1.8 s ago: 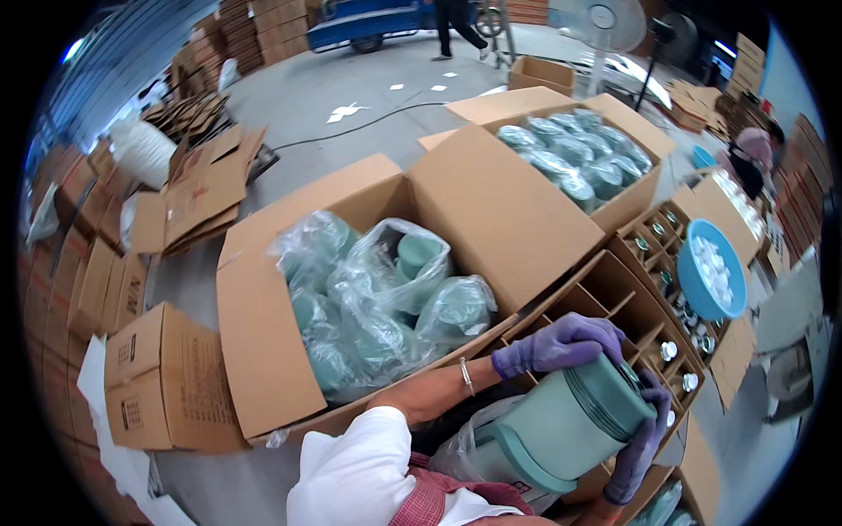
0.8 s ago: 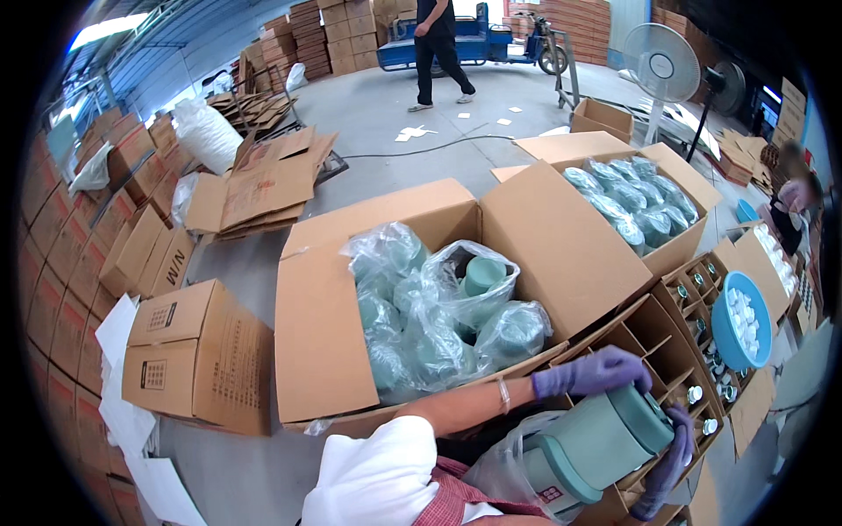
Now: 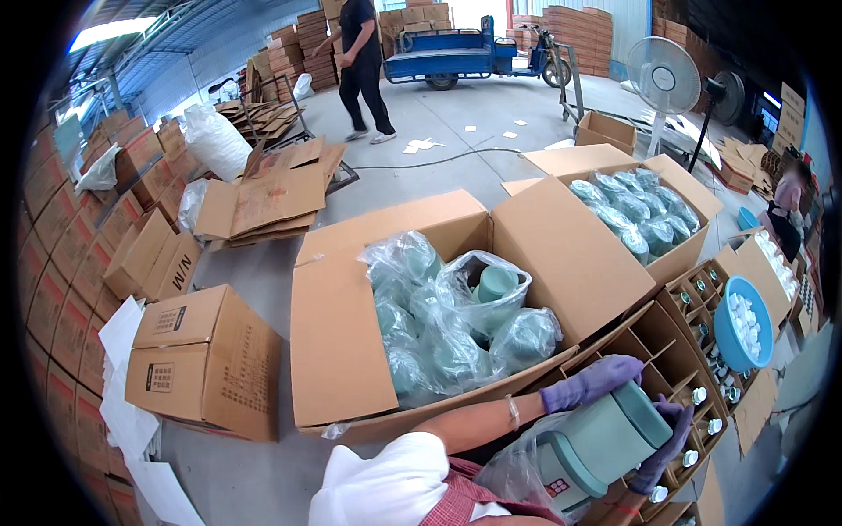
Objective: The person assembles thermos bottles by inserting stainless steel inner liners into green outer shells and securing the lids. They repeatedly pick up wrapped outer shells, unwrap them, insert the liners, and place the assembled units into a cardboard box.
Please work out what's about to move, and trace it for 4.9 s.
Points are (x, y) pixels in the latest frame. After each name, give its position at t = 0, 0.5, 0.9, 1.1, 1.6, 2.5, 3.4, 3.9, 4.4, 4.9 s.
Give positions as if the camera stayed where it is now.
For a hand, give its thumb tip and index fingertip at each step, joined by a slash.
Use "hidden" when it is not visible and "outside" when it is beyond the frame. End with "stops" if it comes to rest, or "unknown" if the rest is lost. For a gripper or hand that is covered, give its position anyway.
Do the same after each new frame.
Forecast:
left hand: (642, 375)/(636, 385) (642, 385)/(641, 393) (644, 355)/(646, 368) (642, 367)/(644, 383) (649, 385)/(653, 391) (637, 365)/(645, 385) (634, 372)/(638, 380) (645, 391)/(652, 395) (588, 455)/(592, 467) (597, 446)/(585, 462)
right hand: (689, 408)/(663, 413) (664, 428)/(658, 421) (681, 401)/(669, 403) (663, 405)/(661, 402) (689, 412)/(671, 410) (667, 417)/(671, 395) (665, 423)/(666, 405) (671, 427)/(662, 413) (614, 498)/(631, 492) (635, 513)/(642, 491)

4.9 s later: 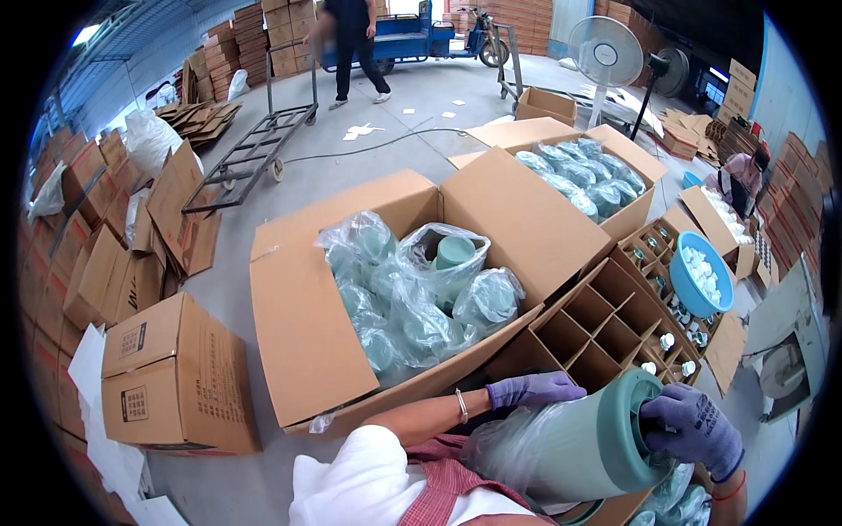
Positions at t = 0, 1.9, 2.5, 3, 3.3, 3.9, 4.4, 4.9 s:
left hand: (583, 393)/(574, 411) (634, 336)/(652, 328) (472, 359)/(489, 353) (398, 284)/(408, 276) (401, 263)/(404, 258) (414, 249)/(413, 240) (466, 282)/(461, 258) (516, 314)/(522, 293)
right hand: (643, 442)/(643, 421) (607, 425)/(630, 366) (628, 358)/(624, 349) (572, 263)/(558, 263) (559, 294)/(558, 292) (572, 278)/(553, 273) (500, 336)/(506, 323) (609, 463)/(618, 456)

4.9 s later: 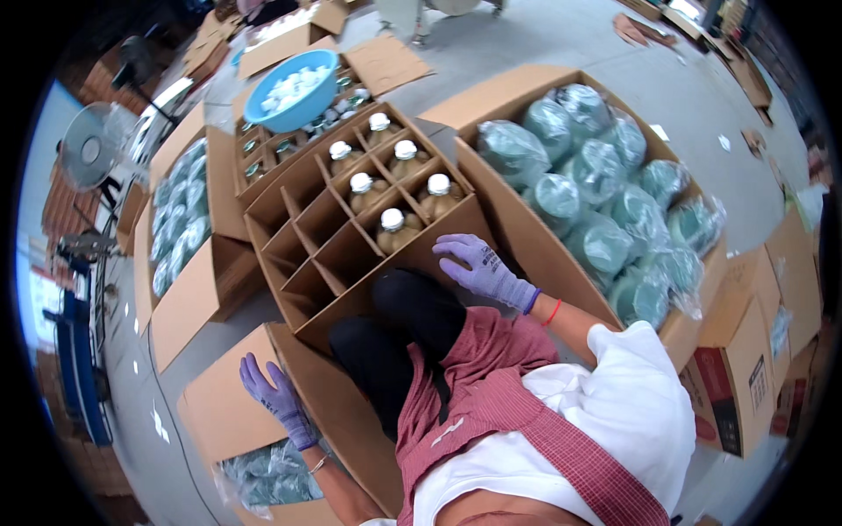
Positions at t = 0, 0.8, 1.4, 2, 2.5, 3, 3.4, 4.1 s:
left hand: (271, 366)/(252, 357) (435, 275)/(432, 251) (442, 250)/(441, 235) (284, 229)/(309, 201) (369, 374)/(374, 356) (280, 223)/(302, 213) (275, 255)/(278, 241) (285, 271)/(271, 240)
right hand: (444, 268)/(438, 254) (537, 177)/(537, 177) (586, 132)/(575, 121) (447, 247)/(428, 229) (446, 304)/(430, 265) (361, 225)/(342, 203) (354, 195)/(337, 202) (371, 181)/(350, 196)

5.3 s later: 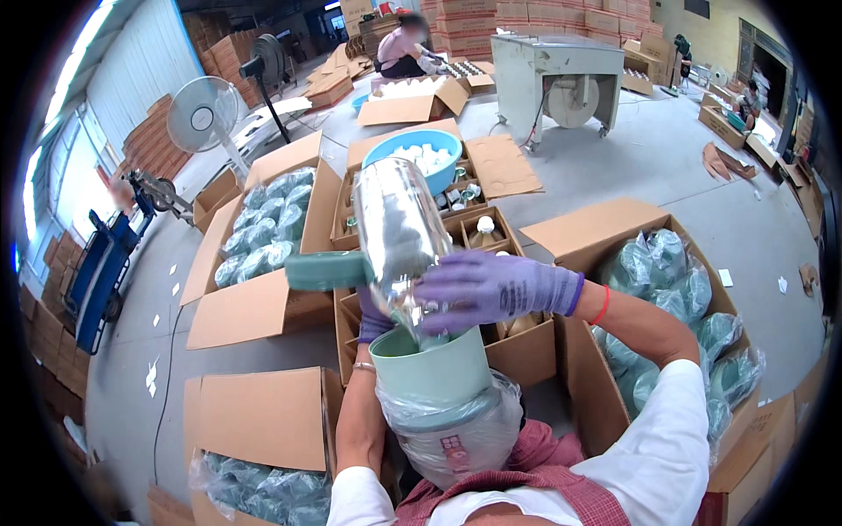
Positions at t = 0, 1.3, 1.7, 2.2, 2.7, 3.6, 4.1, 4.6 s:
left hand: (393, 266)/(401, 252) (375, 299)/(364, 290) (400, 319)/(416, 300) (432, 316)/(433, 312) (431, 403)/(443, 382) (457, 441)/(456, 408) (445, 415)/(451, 397) (436, 413)/(446, 394)
right hand: (455, 315)/(417, 309) (413, 336)/(447, 321) (478, 286)/(458, 284) (486, 285)/(456, 301) (482, 359)/(496, 334) (499, 356)/(499, 333) (495, 341)/(507, 335) (477, 385)/(482, 365)

